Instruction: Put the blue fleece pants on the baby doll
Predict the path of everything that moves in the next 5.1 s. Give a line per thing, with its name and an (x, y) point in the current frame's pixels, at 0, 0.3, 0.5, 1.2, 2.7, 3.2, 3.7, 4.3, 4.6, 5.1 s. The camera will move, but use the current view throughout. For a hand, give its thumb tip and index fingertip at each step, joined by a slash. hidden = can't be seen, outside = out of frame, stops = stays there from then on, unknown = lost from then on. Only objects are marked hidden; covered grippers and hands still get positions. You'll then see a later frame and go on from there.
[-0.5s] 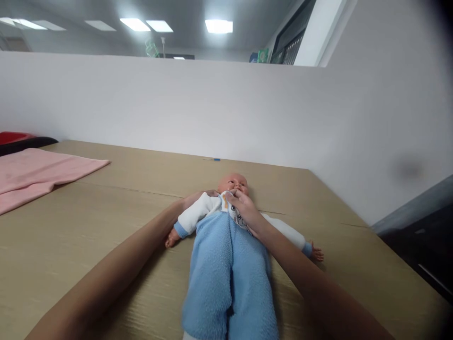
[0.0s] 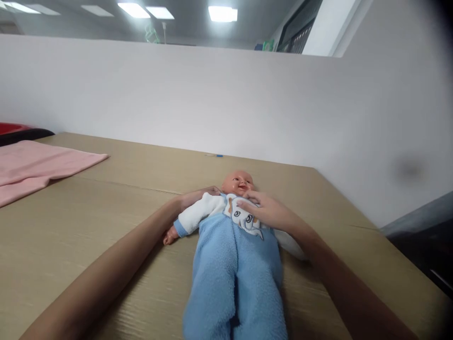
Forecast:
baby doll in white top: (238, 219) (240, 223) (237, 225) (236, 230) stops
blue fleece pants: (236, 278) (236, 278) (236, 278) (236, 278) (236, 278) (236, 278) (236, 278) (236, 278) (236, 278) (242, 291)
right hand: (234, 201)/(241, 205) (242, 207)/(254, 213) (250, 207)/(254, 209) (311, 245)/(313, 228) unknown

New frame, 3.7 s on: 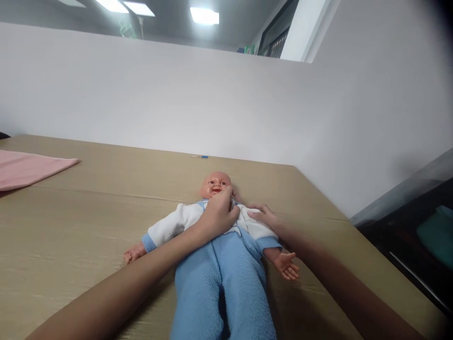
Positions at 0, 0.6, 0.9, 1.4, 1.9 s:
blue fleece pants: (222, 283) (222, 283) (222, 283) (226, 296) (226, 293)
left hand: (233, 207)/(239, 201) (237, 207)/(241, 201) (243, 208)/(238, 203) (255, 230)/(249, 227) (266, 238)/(266, 215)
right hand: (244, 208)/(244, 204) (277, 232)/(272, 216) (260, 247)/(256, 246) (255, 236)/(257, 234) (277, 234)/(279, 221)

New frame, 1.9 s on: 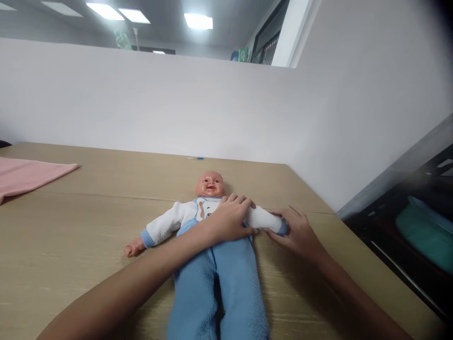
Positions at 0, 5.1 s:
right hand: (266, 227)/(268, 215) (217, 243)/(219, 238)

